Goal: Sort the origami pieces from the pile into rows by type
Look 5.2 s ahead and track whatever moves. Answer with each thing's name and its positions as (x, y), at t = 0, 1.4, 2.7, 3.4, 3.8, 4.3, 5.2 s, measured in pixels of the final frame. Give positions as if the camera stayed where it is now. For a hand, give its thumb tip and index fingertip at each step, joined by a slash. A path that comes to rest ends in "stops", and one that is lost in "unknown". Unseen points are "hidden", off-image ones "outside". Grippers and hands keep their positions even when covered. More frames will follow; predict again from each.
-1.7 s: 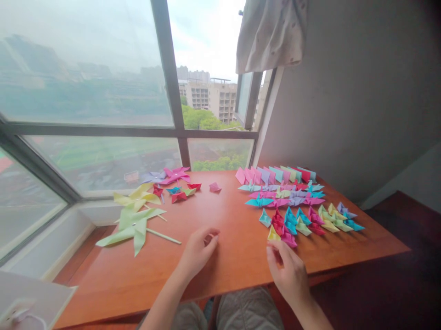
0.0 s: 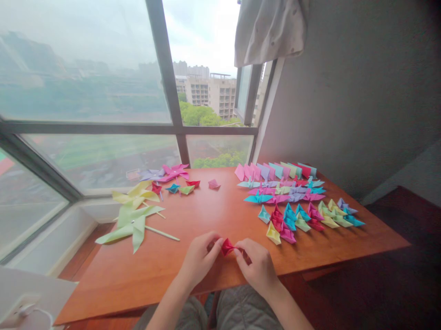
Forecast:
red paper boat: (227, 247) (300, 234) stops
light green paper boat: (187, 190) (187, 190) (186, 190) (208, 215) (228, 242) (244, 234) (316, 233)
left hand: (223, 240)/(224, 250) (221, 245)/(224, 246) (180, 194)/(183, 191) (196, 215)/(199, 218) (215, 242)/(219, 245) (209, 239)/(213, 237) (211, 240)/(214, 239)
right hand: (238, 251)/(235, 252) (309, 242)/(309, 241) (240, 240)/(237, 242) (241, 238)/(237, 238) (239, 239)/(236, 240) (257, 241)/(252, 241) (325, 242)/(325, 239)

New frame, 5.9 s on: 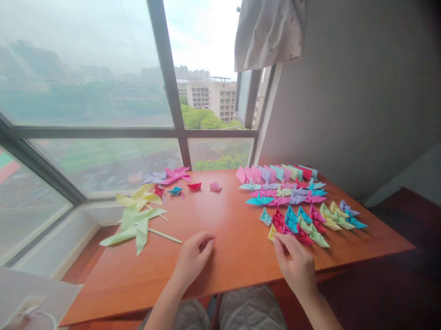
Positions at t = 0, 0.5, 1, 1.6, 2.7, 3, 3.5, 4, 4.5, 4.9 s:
blue paper boat: (175, 191) (175, 191) (176, 192) (209, 218) (310, 224) (336, 235) (331, 235) stops
left hand: (213, 242)/(216, 242) (174, 200)/(177, 193) (174, 193)/(173, 191) (198, 222)/(203, 220) (216, 245)/(220, 244) (217, 245)/(220, 244) (217, 245)/(220, 244) (216, 242)/(219, 242) (189, 197)/(192, 189) (192, 187)/(190, 184)
right hand: (278, 242)/(272, 238) (242, 244)/(237, 244) (243, 243)/(237, 244) (243, 242)/(237, 242) (327, 236)/(326, 233) (351, 243)/(352, 241) (344, 242)/(344, 239) (283, 237)/(277, 233) (242, 245)/(235, 245) (241, 245)/(235, 246)

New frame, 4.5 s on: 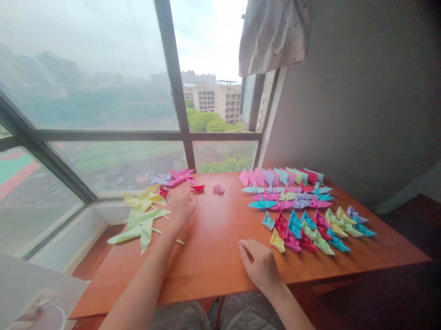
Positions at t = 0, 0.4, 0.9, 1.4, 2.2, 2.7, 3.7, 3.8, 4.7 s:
red paper boat: (198, 189) (198, 189) (201, 192) (229, 236) (232, 242) (344, 231) (354, 240) stops
left hand: (193, 198)/(196, 191) (196, 188)/(193, 186) (194, 194)/(198, 194) (217, 235)/(223, 237) (212, 240)/(216, 235) (213, 242)/(216, 240) (213, 242)/(216, 240) (214, 242)/(216, 241) (216, 195)/(218, 188)
right hand: (243, 248)/(237, 247) (243, 248)/(237, 249) (243, 248)/(237, 247) (245, 245)/(240, 237) (245, 246)/(240, 247) (363, 244)/(361, 241) (370, 250)/(369, 247) (374, 250)/(373, 246) (244, 246)/(238, 247)

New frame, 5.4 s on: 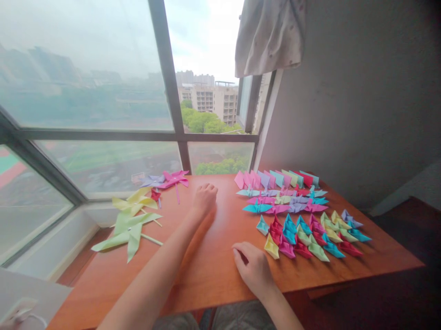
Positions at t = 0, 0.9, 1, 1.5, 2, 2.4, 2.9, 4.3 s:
pink paper boat: hidden (222, 256) (222, 257) (221, 256) (302, 242) (377, 248) (367, 248) (363, 248)
left hand: (221, 193)/(220, 187) (216, 255)/(219, 253) stops
right hand: (237, 251)/(231, 252) (237, 254)/(232, 255) (235, 256)/(230, 257) (233, 258)/(230, 260) (318, 253)/(313, 249) (394, 261)/(393, 261) (377, 256)/(378, 252) (232, 252)/(225, 250)

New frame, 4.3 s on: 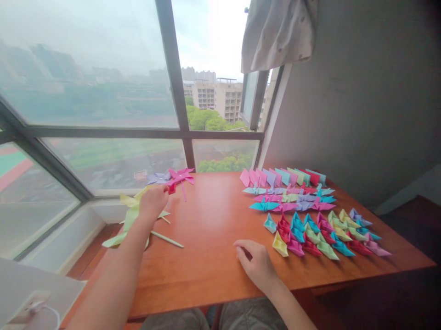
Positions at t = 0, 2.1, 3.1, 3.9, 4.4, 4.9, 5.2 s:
magenta paper pinwheel: (181, 176) (181, 176) (181, 176) (181, 176) (189, 175) (196, 174) (214, 177)
right hand: (241, 249)/(233, 247) (405, 247)/(403, 250) unknown

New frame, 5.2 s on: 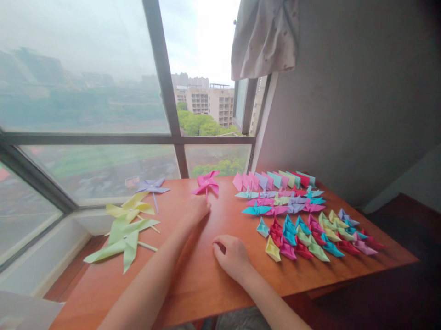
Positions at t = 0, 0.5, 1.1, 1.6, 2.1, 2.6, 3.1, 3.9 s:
magenta paper pinwheel: (206, 182) hidden hidden (223, 184) stops
light green paper pinwheel: (124, 239) (124, 239) (124, 239) (124, 239) (124, 239) (125, 242) (116, 242) (189, 222)
right hand: (217, 246)/(211, 247) (217, 245)/(210, 246) (217, 246)/(211, 246) (216, 248)/(211, 248) (190, 260)/(191, 259) (164, 259)/(165, 260) (165, 264)/(164, 269) (210, 218)/(212, 206)

